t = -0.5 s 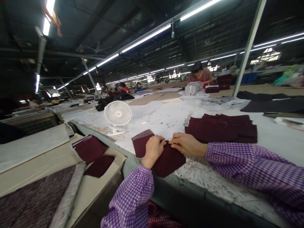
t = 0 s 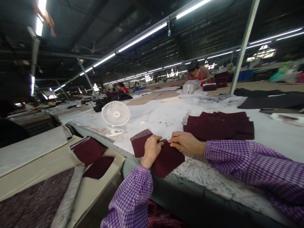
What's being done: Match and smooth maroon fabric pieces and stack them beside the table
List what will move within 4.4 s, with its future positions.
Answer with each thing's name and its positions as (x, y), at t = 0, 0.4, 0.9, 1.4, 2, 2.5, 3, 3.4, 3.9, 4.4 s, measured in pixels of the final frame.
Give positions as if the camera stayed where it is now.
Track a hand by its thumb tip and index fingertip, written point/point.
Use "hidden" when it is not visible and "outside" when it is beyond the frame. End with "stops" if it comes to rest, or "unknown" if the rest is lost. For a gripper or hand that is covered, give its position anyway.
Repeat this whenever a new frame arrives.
maroon fabric pair: (168, 160) (168, 160) (168, 160) (166, 158) (167, 159) (166, 158) (166, 158) (166, 157) (170, 150) (209, 129)
left hand: (162, 143)/(163, 138) (163, 143)/(166, 143) (164, 142)/(166, 144) (153, 146)/(156, 147) (152, 148)/(155, 147) (145, 148)/(149, 150) (144, 150)/(147, 150) (144, 148)/(145, 147) (145, 150)/(146, 147) (150, 148)/(152, 149)
right hand: (171, 145)/(168, 144) (171, 145)/(169, 144) (171, 143)/(165, 140) (171, 143)/(164, 144) (168, 144)/(157, 148) (167, 144)/(154, 147) (164, 144)/(150, 148) (159, 147)/(149, 146) (166, 138)/(170, 139) (208, 113)/(205, 112)

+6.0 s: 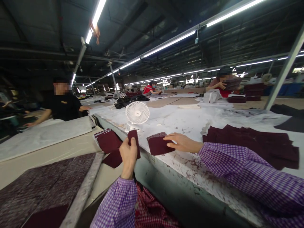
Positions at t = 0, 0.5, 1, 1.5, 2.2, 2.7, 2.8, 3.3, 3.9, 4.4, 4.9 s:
maroon fabric piece: (134, 142) (180, 164) stops
maroon fabric piece with gray edge: (160, 144) (179, 144) hidden hidden hidden hidden hidden hidden hidden hidden hidden
left hand: (133, 138)/(135, 142) (171, 146)/(170, 142) (177, 145)/(178, 147) (176, 144)/(177, 146) (177, 147)/(179, 145) (179, 147)/(183, 149) (179, 147)/(182, 149) (179, 148)/(182, 148) (170, 149)/(173, 151) (168, 150)/(169, 153) (165, 152)/(165, 155)
right hand: (167, 144)/(163, 140) (181, 153)/(176, 138) (184, 151)/(177, 136) (187, 150)/(183, 145) (186, 151)/(184, 147) (186, 151)/(184, 150) (186, 151)/(184, 149) (187, 151)/(181, 147) (189, 151)/(180, 151) (184, 151)/(172, 151) (183, 150)/(169, 151)

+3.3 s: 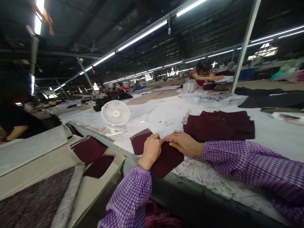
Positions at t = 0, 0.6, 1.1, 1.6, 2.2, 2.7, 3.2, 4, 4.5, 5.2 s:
maroon fabric piece: (166, 160) (166, 158) (166, 158) (165, 160) (166, 160) (166, 157) (204, 131) hidden hidden hidden
maroon fabric piece: (140, 141) (140, 141) (140, 141) (140, 141) (140, 141) (140, 141) (140, 141) (138, 138) (133, 142) (123, 148)
maroon fabric piece with gray edge: hidden hidden hidden hidden hidden hidden hidden hidden (147, 146) (140, 141)
left hand: (162, 142)/(166, 142) (153, 146)/(158, 146) (151, 147)/(153, 149) (148, 149)/(149, 152) (142, 151)/(145, 153) (149, 155)/(146, 149) (145, 150)/(147, 152) (147, 145)/(146, 143) unknown
right hand: (170, 144)/(165, 141) (172, 143)/(164, 145) (167, 144)/(156, 147) (166, 144)/(153, 147) (163, 145)/(149, 150) (165, 147)/(163, 144) (196, 116)/(193, 112) (149, 138)/(149, 140) (149, 142)/(149, 141) (148, 136)/(147, 140)

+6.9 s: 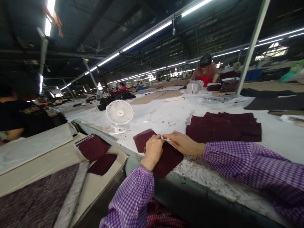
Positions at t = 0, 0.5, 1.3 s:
left hand: (163, 142)/(166, 144) (151, 147)/(154, 148) (148, 149)/(150, 151)
right hand: (170, 141)/(164, 139) (170, 142)/(162, 143) (165, 145)/(152, 149)

